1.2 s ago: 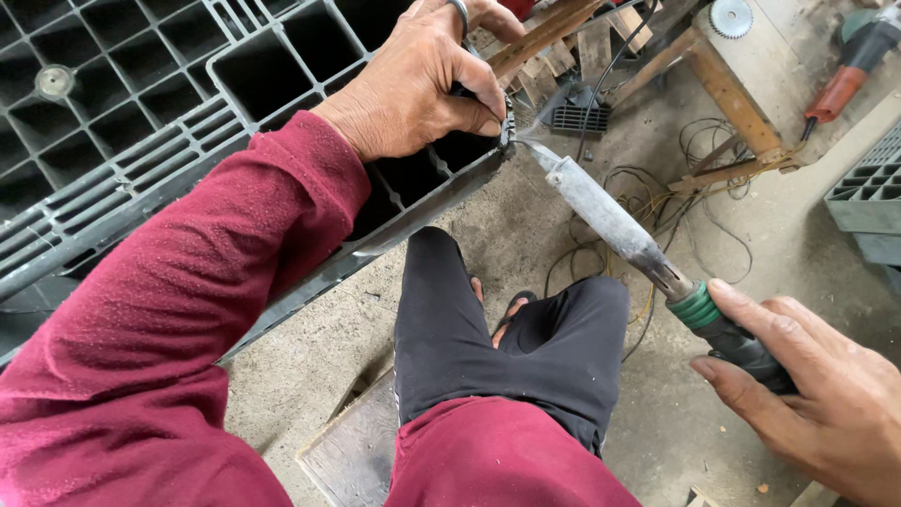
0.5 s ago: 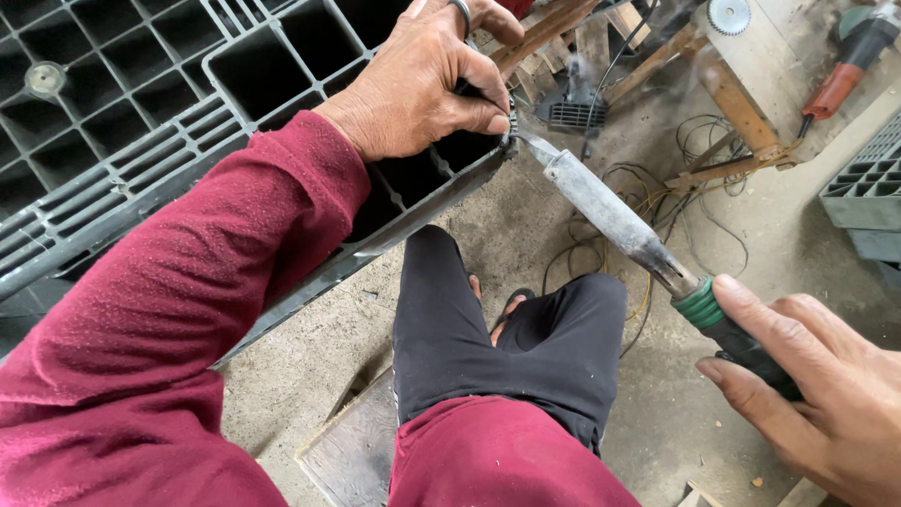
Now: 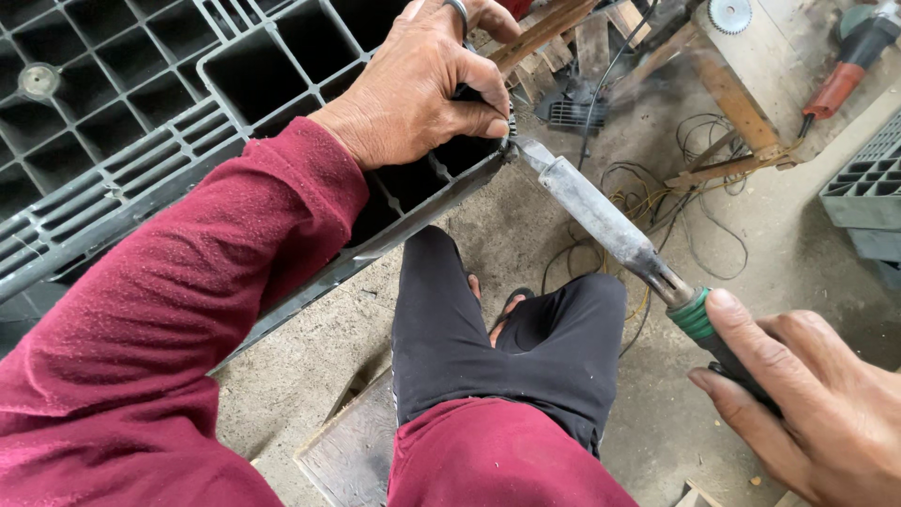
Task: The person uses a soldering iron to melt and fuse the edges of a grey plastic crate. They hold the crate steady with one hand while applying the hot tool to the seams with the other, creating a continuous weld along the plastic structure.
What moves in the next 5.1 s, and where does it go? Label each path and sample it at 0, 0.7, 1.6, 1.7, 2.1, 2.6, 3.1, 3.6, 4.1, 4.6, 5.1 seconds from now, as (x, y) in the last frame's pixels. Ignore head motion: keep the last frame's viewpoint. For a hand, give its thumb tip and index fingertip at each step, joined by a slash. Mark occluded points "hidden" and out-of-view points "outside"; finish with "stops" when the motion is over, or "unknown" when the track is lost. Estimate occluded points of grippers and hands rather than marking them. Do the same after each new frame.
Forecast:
soldering iron with green and black handle: (652, 268) (634, 276) (620, 283) (620, 283) (618, 282) (617, 281) (652, 271) (645, 269) (645, 266) (677, 250) (667, 233)
left hand: (504, 142)/(503, 118) (504, 142)/(501, 118) (506, 145)/(503, 117) (506, 144)/(502, 118) (507, 145)/(502, 117) (505, 143)/(503, 115) (496, 141)/(493, 114) (500, 140)/(494, 117) (498, 144)/(494, 121) (457, 177)/(460, 163) (532, 266)/(504, 233)
right hand: (709, 390)/(726, 303) (685, 387)/(696, 307) (665, 380)/(674, 316) (662, 380)/(671, 316) (658, 376)/(667, 315) (659, 375)/(666, 315) (690, 381)/(715, 293) (690, 380)/(710, 290) (701, 374)/(714, 291) (713, 336)/(688, 285) (765, 274)/(718, 231)

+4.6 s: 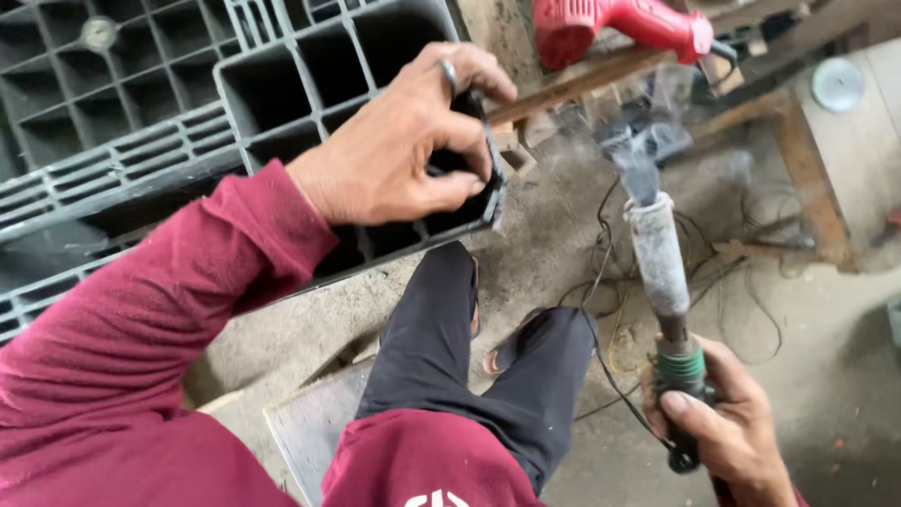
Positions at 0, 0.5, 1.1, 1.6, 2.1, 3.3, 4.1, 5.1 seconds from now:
soldering iron with green and black handle: (670, 313) (666, 294) (668, 289) (665, 288) (666, 296) (671, 279) (652, 268) (675, 268)
left hand: (465, 195)/(470, 184) (518, 290)/(499, 254) (524, 294)/(489, 280) (524, 290)/(489, 277) (530, 289)/(493, 278) (533, 283)/(490, 272) (546, 297)/(436, 288) (460, 300)/(425, 278)
right hand: (672, 404)/(669, 348) (744, 364)/(717, 308) (739, 316)/(694, 269) (735, 318)/(690, 267) (738, 328)/(693, 276) (747, 308)/(700, 254) (751, 278)/(680, 241) (784, 283)/(706, 239)

